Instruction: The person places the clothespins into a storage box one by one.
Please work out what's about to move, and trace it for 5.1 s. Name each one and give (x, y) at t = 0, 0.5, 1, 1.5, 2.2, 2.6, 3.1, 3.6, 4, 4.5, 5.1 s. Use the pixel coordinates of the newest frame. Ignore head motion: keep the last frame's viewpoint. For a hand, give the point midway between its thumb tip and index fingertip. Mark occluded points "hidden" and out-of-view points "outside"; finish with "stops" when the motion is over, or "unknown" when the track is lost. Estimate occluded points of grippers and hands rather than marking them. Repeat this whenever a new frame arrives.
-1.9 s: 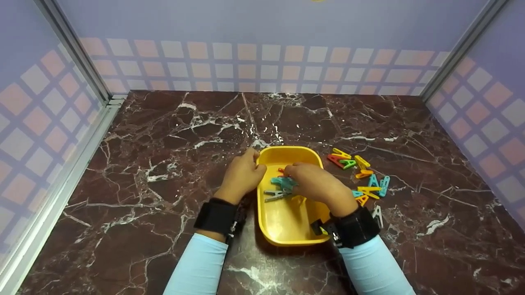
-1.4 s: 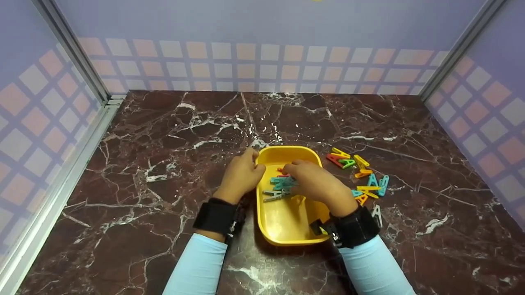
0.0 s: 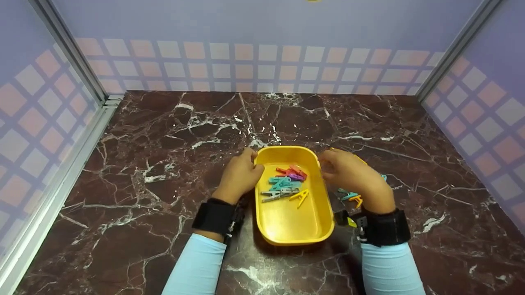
teal clothespin: (348, 195) (348, 195) (343, 193) hidden hidden hidden (318, 167) (299, 170) (292, 175) (287, 182) (291, 186)
right hand: (317, 166) (336, 181) (328, 179) (323, 176) (325, 174) (327, 169) (309, 165) (291, 169) (288, 174) (289, 178) (287, 174)

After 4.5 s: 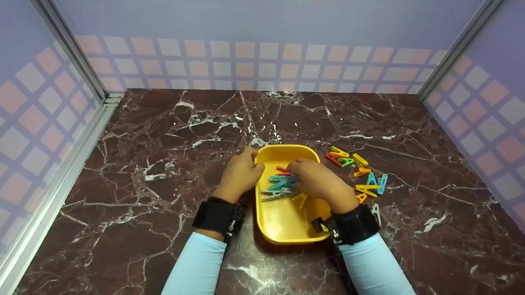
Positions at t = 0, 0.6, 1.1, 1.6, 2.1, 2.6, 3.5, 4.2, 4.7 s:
red clothespin: (333, 157) (333, 157) (333, 157) (333, 157) (328, 165) (327, 173) (328, 170) (329, 163) (302, 162)
right hand: (290, 176) (287, 172) (322, 159) (333, 157) (329, 163) (323, 174) (329, 171) (328, 164) (302, 163)

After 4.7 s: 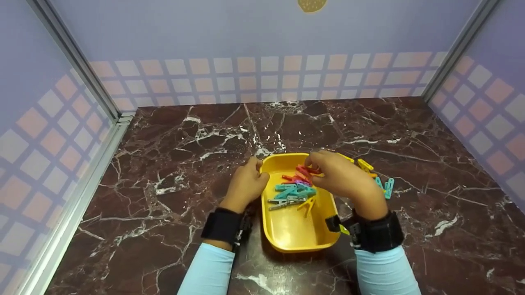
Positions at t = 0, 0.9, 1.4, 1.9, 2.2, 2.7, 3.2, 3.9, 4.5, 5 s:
red clothespin: (304, 170) (289, 185) (278, 191) (273, 190) stops
green clothespin: (350, 171) (350, 171) (350, 171) (350, 171) (350, 171) (350, 171) hidden hidden (340, 177) (338, 179)
right hand: (305, 171) (287, 184) (289, 185) (289, 185) (290, 183) (296, 174) (331, 161) (329, 172) (331, 174) (332, 176)

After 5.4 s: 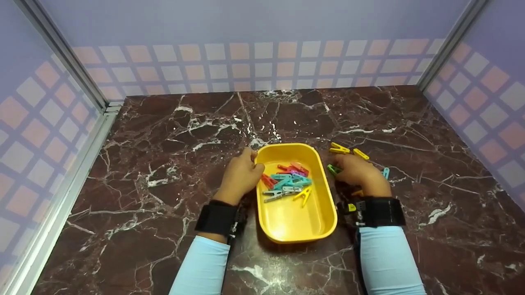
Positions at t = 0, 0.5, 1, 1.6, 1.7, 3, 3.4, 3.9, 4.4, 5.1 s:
green clothespin: (334, 169) (332, 161) (314, 162) (291, 174) (289, 175) (295, 183) stops
yellow clothespin: (340, 148) (340, 148) (340, 148) (340, 148) (340, 148) (340, 148) (340, 148) (334, 147) (333, 146) (326, 150)
right hand: (327, 168) (328, 162) (312, 161) (290, 173) (289, 174) (308, 159) (323, 150) (329, 141) (328, 147) (320, 152)

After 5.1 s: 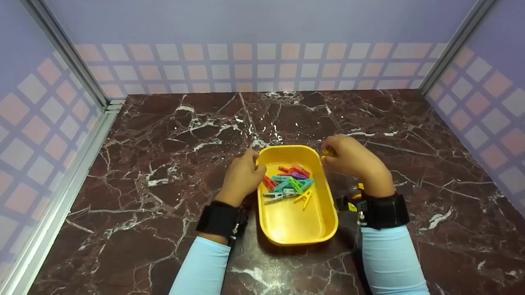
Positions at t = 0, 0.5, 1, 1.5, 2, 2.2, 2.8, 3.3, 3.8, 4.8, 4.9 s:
yellow clothespin: (328, 152) (302, 161) (294, 173) (294, 174) (300, 177) stops
yellow clothespin: (362, 159) (362, 159) (362, 159) (362, 159) (362, 159) (362, 159) (360, 157) (359, 156) (348, 160) (330, 164) (330, 165)
right hand: (322, 154) (295, 163) (290, 173) (291, 173) (288, 169) (292, 167) (339, 150) (354, 154) (343, 157) (326, 165) (328, 166)

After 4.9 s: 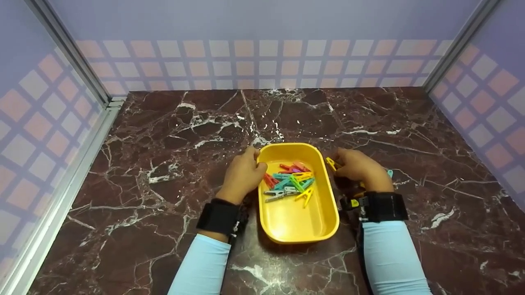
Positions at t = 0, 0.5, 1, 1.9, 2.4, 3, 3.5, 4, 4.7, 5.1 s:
yellow clothespin: (331, 163) (334, 156) (321, 152) (292, 172) stops
orange clothespin: (366, 170) (366, 170) (366, 170) (366, 170) (366, 170) (366, 170) (363, 171) (360, 172) (337, 174) (337, 171)
right hand: (329, 165) (339, 159) (324, 156) (293, 173) (292, 171) (303, 159) (344, 156) (353, 166) (332, 162) (333, 170)

